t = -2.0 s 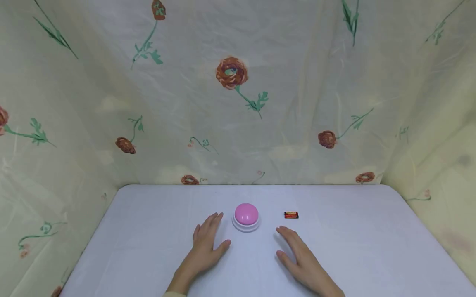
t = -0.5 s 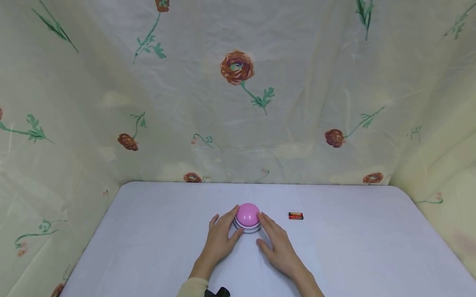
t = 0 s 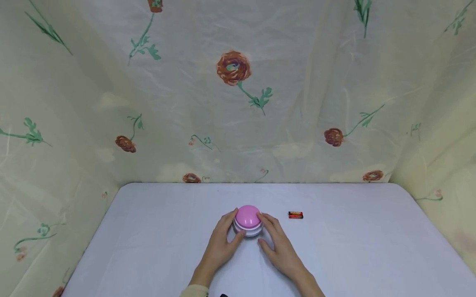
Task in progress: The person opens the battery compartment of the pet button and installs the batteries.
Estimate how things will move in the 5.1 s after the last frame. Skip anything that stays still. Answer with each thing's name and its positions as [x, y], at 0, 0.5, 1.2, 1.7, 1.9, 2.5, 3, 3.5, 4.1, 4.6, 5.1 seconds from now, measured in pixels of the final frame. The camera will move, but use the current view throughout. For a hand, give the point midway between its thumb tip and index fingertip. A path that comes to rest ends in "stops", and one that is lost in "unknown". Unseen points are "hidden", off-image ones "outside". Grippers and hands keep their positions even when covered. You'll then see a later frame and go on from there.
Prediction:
pink and white pet button: [248, 220] [251, 219] [252, 220] [251, 223] [251, 223] [252, 223] [252, 225] stops
left hand: [250, 214] [254, 213] [253, 216] [253, 218] [254, 218] [252, 215] [253, 217] [255, 220] [257, 220] stops

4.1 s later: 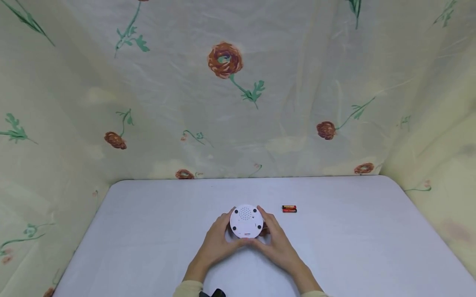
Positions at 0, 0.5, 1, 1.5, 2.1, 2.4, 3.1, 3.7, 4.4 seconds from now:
right hand: [261, 218] [260, 219] [262, 216] [261, 217] [256, 226] stops

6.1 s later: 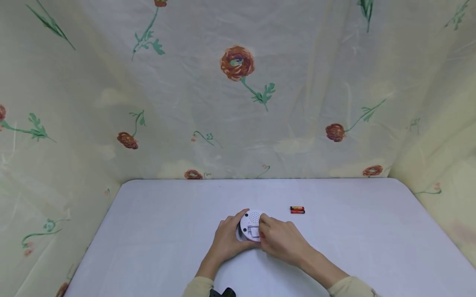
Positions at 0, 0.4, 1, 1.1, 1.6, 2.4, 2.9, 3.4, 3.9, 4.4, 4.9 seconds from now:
white battery cover: [256, 232] [258, 234] [264, 236] [268, 236] [272, 238] [280, 247] [282, 250] stops
right hand: [270, 231] [272, 233] [279, 236] [281, 237] [287, 240] [295, 247] [296, 250] [293, 250] [292, 249] [305, 223] [310, 211]

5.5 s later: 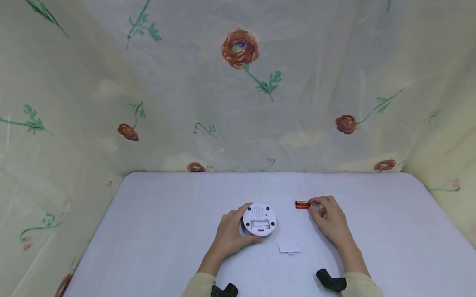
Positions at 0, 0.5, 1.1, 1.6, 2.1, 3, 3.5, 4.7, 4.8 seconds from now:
right hand: [314, 201] [313, 201] [313, 203] [313, 205] [311, 207] [311, 204] [309, 204] [305, 203] [304, 204]

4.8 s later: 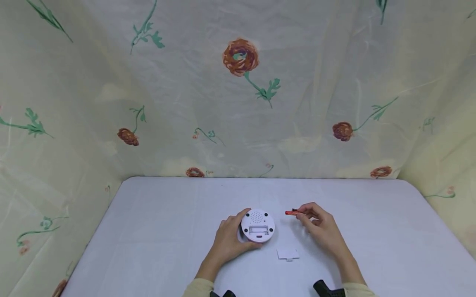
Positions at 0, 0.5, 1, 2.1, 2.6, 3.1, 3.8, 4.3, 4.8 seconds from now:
red and black battery: [292, 213] [286, 217] [281, 219] [270, 223] [267, 226] [265, 227] [258, 228] stops
right hand: [302, 209] [296, 212] [292, 214] [281, 218] [277, 221] [275, 221] [270, 223] stops

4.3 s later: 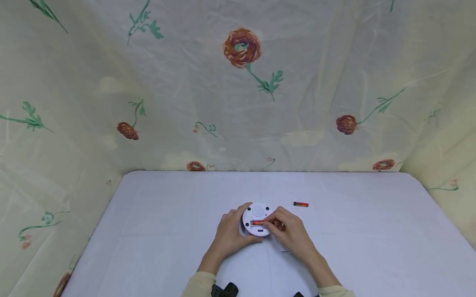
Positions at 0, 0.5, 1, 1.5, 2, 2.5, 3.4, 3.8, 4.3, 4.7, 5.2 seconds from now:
right hand: [271, 218] [270, 218] [271, 218] [271, 219] [272, 219] [272, 219] [292, 207] [301, 202] [304, 199] [303, 201] [301, 202]

